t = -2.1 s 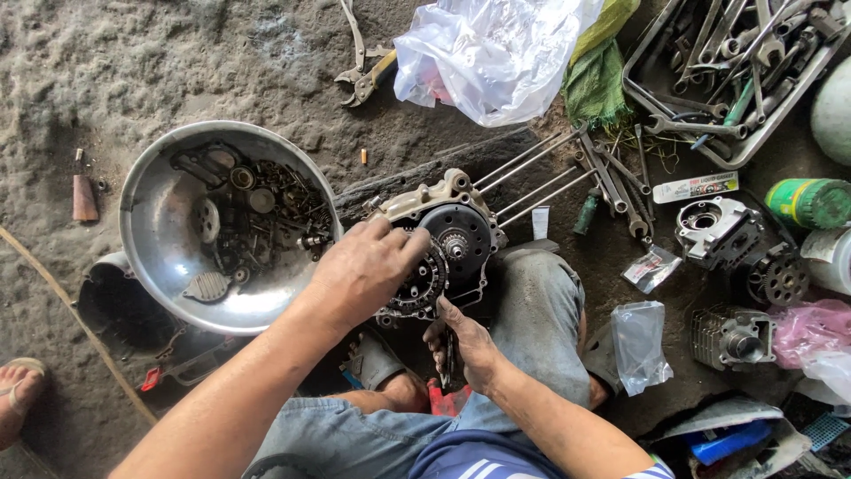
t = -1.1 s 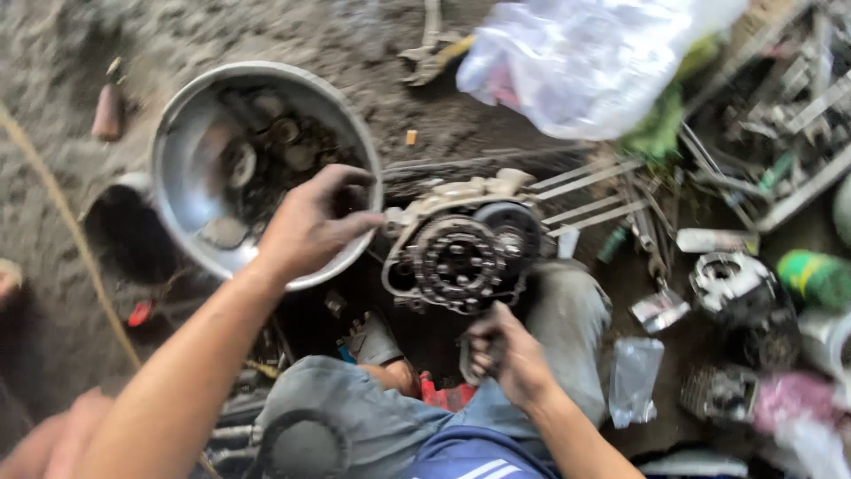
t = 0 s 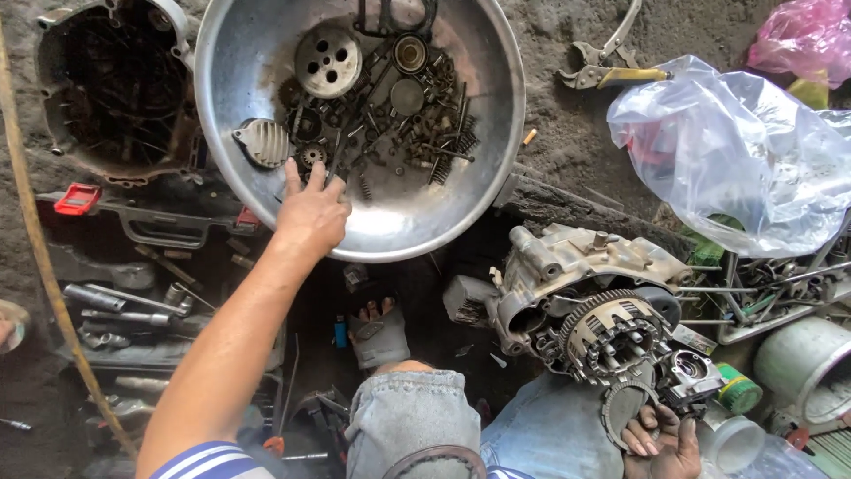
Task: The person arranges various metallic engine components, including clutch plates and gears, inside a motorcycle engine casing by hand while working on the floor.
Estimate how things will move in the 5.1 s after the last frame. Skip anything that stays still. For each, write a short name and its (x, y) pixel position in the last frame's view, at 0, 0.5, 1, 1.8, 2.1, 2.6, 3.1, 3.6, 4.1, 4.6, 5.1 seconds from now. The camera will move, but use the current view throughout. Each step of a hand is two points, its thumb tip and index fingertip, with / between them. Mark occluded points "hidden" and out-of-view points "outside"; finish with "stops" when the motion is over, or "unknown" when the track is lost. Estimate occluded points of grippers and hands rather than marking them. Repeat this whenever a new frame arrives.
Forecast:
bunch of clutch friction plates: (628, 412) (626, 413) (628, 409) (630, 414) (629, 410) (667, 408) (728, 354) (729, 359) (733, 412) (733, 424) (730, 427)
left hand: (325, 212)/(342, 213) (403, 179)/(435, 140) (427, 192)/(423, 157) (418, 162)/(415, 160) (417, 161)/(416, 152) (492, 403)/(511, 411) (599, 465)/(610, 468) (595, 388)/(612, 383) (584, 364)/(593, 364) (590, 364)/(593, 369) (589, 370)/(596, 372)
right hand: (690, 421)/(662, 410) (690, 423)/(661, 412) (690, 420)/(663, 411) (687, 418)/(664, 414) (683, 415)/(663, 410) (687, 418)/(679, 406) (644, 351)/(707, 323) (649, 352)/(714, 332) (682, 409)/(725, 392) (687, 424)/(720, 403) (681, 428)/(711, 404)

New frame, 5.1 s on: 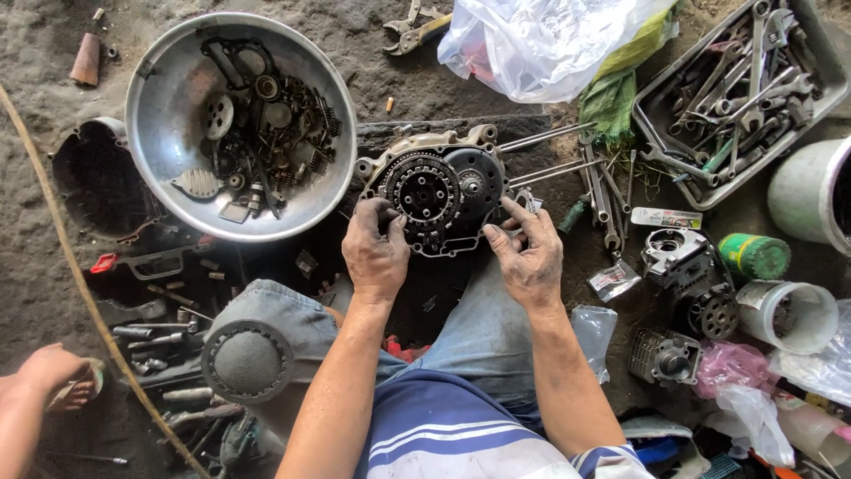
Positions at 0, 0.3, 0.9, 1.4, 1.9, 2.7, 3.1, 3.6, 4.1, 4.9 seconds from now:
bunch of clutch friction plates: (524, 210) (523, 211) (499, 214) (502, 206) (496, 207) (501, 207) (498, 206) (487, 181) (494, 178) (508, 170)
left hand: (402, 216)/(389, 207) (397, 214)/(391, 196) (403, 210)/(379, 202) (396, 217)/(383, 202) (405, 214)/(388, 201) (404, 211)/(388, 199) (401, 212)/(383, 201) outside/(223, 472) (325, 171)/(335, 141) (306, 152)/(304, 143)
right hand: (482, 228)/(502, 199) (487, 229)/(507, 203) (459, 218)/(478, 193) (466, 219)/(486, 193) (460, 220)/(480, 194) (465, 222)/(483, 198) (466, 222)/(482, 196) (439, 205)/(471, 169) (465, 204)/(488, 169) (482, 203)/(504, 173)

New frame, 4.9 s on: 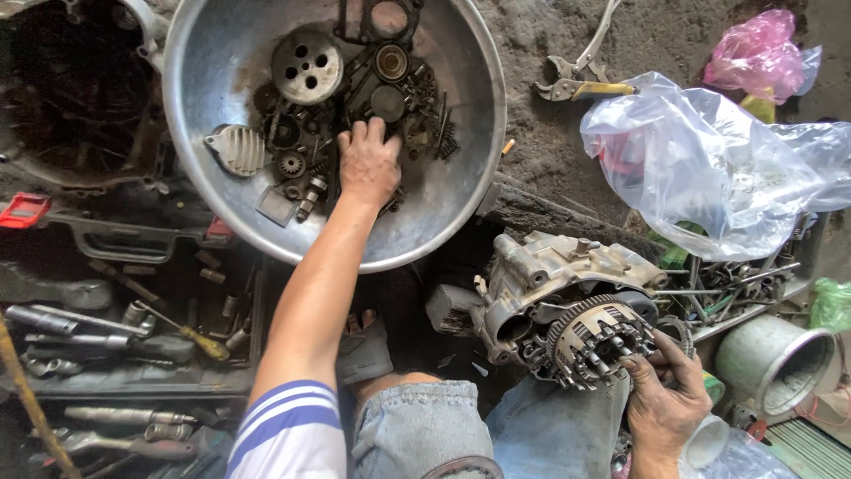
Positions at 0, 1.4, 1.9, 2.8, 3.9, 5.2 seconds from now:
long black chain guide: (329, 190) (329, 190) (308, 172) (268, 138) stops
left hand: (391, 160)/(393, 149) (406, 173)/(401, 153) (407, 198)/(384, 151) (286, 185)/(316, 146) (426, 241)/(406, 198) (331, 230)/(298, 183)

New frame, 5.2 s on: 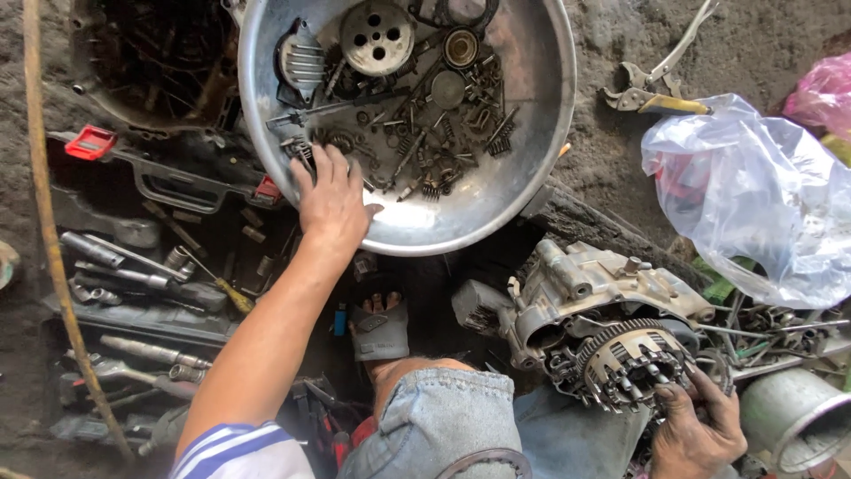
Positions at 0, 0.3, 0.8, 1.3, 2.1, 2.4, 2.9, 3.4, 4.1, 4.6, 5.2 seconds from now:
left hand: (378, 208)/(353, 156) (399, 229)/(374, 187) (410, 205)/(391, 149) (417, 242)/(378, 210) (464, 171)/(463, 129) (489, 205)/(493, 177) (452, 140)/(475, 85) (436, 221)/(413, 201) (439, 113)/(445, 100) (430, 120)/(437, 107) (343, 262)/(341, 254)
right hand: (664, 379)/(695, 369) (662, 376)/(696, 367) (665, 378)/(698, 371) (660, 379)/(699, 370) (661, 382)/(695, 373) (663, 383)/(696, 375) (660, 385)/(693, 376) (660, 385)/(697, 375) (656, 383)/(687, 372) (652, 382)/(684, 369) (652, 367)/(681, 357)

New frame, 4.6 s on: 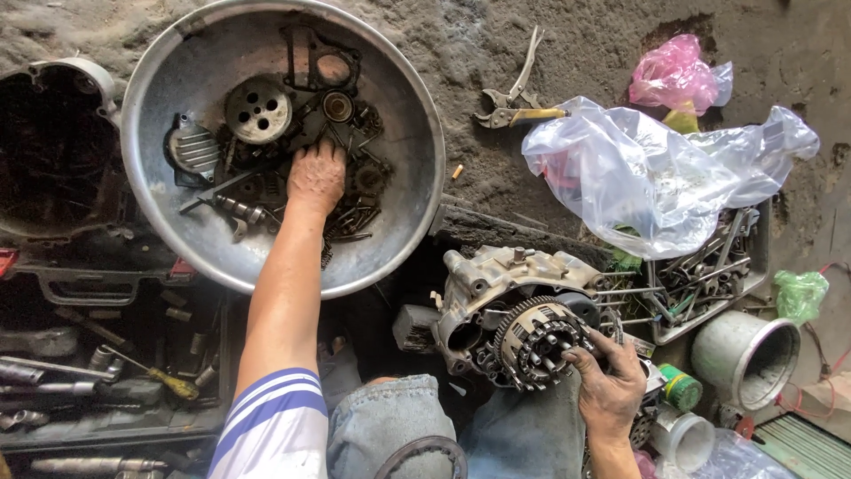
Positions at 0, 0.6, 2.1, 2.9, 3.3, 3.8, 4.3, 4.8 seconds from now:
bunch of clutch friction plates: (612, 333) (608, 331) (614, 334) (619, 312) (617, 324) (617, 328) (653, 364) (647, 459)
left hand: (333, 168)/(336, 156) (228, 302)/(219, 294) (540, 463)/(544, 457) (546, 418)/(551, 419) (530, 384)/(549, 382) (525, 376)/(544, 369) (528, 373)/(506, 358) outside
right hand: (567, 349)/(589, 329) (555, 334)/(575, 318) (556, 358)/(584, 313) (557, 330)/(602, 295) (555, 343)/(598, 305) (556, 345)/(595, 306) (617, 374)/(636, 332) (646, 449)/(659, 426)

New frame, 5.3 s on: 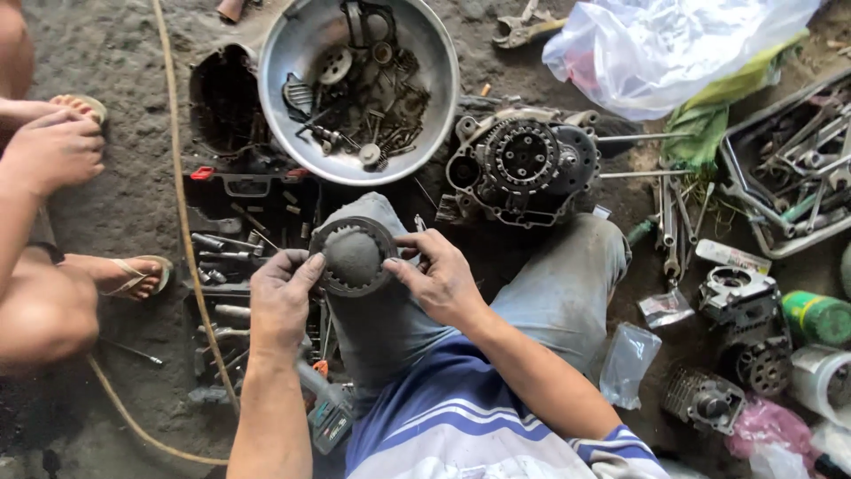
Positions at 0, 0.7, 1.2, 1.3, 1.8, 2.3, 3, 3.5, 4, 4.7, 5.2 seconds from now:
bunch of clutch friction plates: (423, 239) (573, 232) (613, 180) (609, 183) (609, 147) (611, 149) (589, 114) (586, 111) (591, 114) (590, 109) (573, 119)
dark toothed steel clutch plate: (352, 257) (516, 174) (549, 190) (551, 202) (555, 162) (554, 165) (539, 142) (535, 137) (533, 137) (531, 139) (528, 146)
left hand: (319, 255)/(320, 259) (488, 187)/(480, 151) (520, 198)/(518, 172) (519, 210)/(518, 184) (524, 188)/(523, 158) (528, 193)/(519, 170) (515, 175)/(500, 160) (508, 161)/(500, 147) (503, 146)/(502, 134) (527, 173)/(505, 135) (519, 186)/(510, 135)
right hand: (385, 262)/(392, 238) (565, 239)/(560, 226) (595, 182)/(589, 178) (587, 198)/(585, 191) (594, 167)/(592, 157) (587, 160)/(589, 149) (567, 127)/(566, 116) (568, 125)/(567, 115) (562, 128)/(567, 113) (559, 122)/(566, 109) (556, 129)/(556, 124)

